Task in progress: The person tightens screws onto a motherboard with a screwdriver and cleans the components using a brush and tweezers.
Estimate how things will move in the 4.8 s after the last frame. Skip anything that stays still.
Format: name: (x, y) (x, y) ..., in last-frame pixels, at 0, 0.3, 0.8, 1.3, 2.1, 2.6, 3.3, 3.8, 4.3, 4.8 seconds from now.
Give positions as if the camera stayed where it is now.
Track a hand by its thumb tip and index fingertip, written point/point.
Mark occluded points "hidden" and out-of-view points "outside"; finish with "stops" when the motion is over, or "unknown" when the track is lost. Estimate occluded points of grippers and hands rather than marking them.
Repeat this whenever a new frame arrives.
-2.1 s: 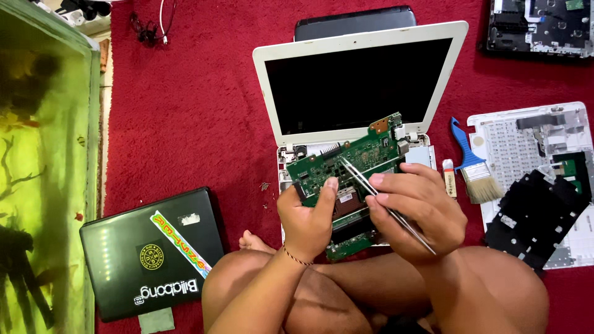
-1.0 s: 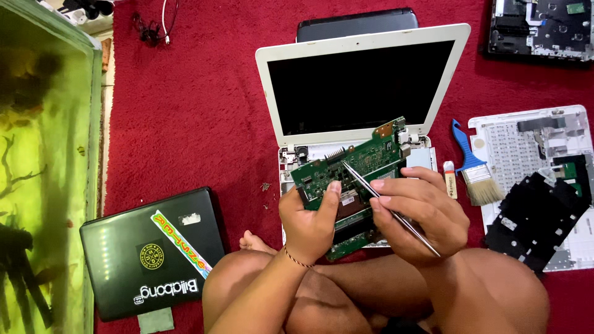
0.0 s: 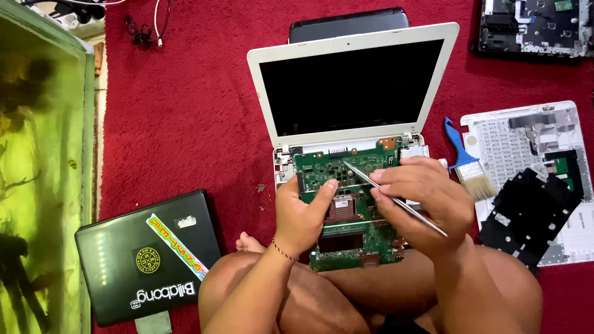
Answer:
green laptop motherboard: (353, 204) (332, 193) (331, 186) (333, 182) (342, 184) (336, 176) (327, 163) (327, 168) (305, 154) (288, 150)
metal tweezers: (394, 199) (478, 171) (435, 171) stops
blue-handled paintbrush: (465, 160) (465, 160) (465, 160) (475, 155) (430, 155) (491, 167) (425, 169) (404, 184) (417, 199) (359, 202)
left hand: (331, 182)/(328, 188) (317, 168)/(314, 164) (323, 152)/(315, 151) (313, 149)/(313, 144) (334, 159)/(331, 167) (325, 149)/(317, 151) (309, 143)/(301, 139) (314, 145)/(306, 140) (289, 135)/(283, 136) (271, 133)/(261, 134)
right hand: (376, 187)/(385, 192) (503, 157)/(462, 164) (442, 162)/(445, 158) (464, 160)/(479, 160) (405, 151)/(413, 146) (433, 152)/(452, 153) (394, 165)/(407, 163) (378, 186)/(385, 178) (376, 183)/(386, 185) (345, 199)/(351, 196)

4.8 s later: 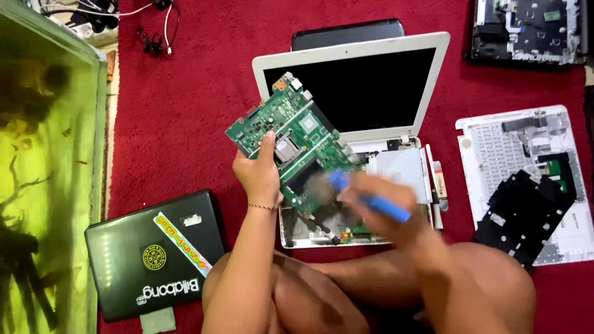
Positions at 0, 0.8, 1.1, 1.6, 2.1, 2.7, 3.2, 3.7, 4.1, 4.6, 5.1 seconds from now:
green laptop motherboard: (291, 148) (287, 149) (288, 152) (316, 196) (324, 190) (295, 162) (278, 158) (281, 166) (286, 177) (323, 198) (414, 205)
blue-handled paintbrush: (357, 193) (427, 174) (430, 177) (492, 162) (470, 151) (454, 158) (447, 164) stops
black heat pipe with metal plate: (322, 228) (322, 228) (322, 228) (322, 228) (322, 228) (322, 228) (322, 228) (317, 231) (387, 199) (409, 206) (530, 204)
left hand: (275, 133)/(267, 133) (266, 131)/(264, 130) (263, 134)/(261, 129) (306, 159)/(307, 147) (314, 160)/(311, 148) (263, 139)/(261, 140) (223, 139)/(238, 142) (233, 154)/(245, 155) (242, 159)/(260, 155) (284, 183)/(283, 169) (383, 217)/(377, 201)
right hand: (345, 195)/(351, 192) (407, 173)/(413, 170) (409, 182)/(411, 176) (470, 166)/(487, 163) (443, 150)/(458, 142) (446, 158)/(457, 146) (377, 184)/(374, 173) (317, 231)/(318, 213) (377, 196)/(383, 187) (362, 191)/(386, 190) (473, 181)/(484, 195)

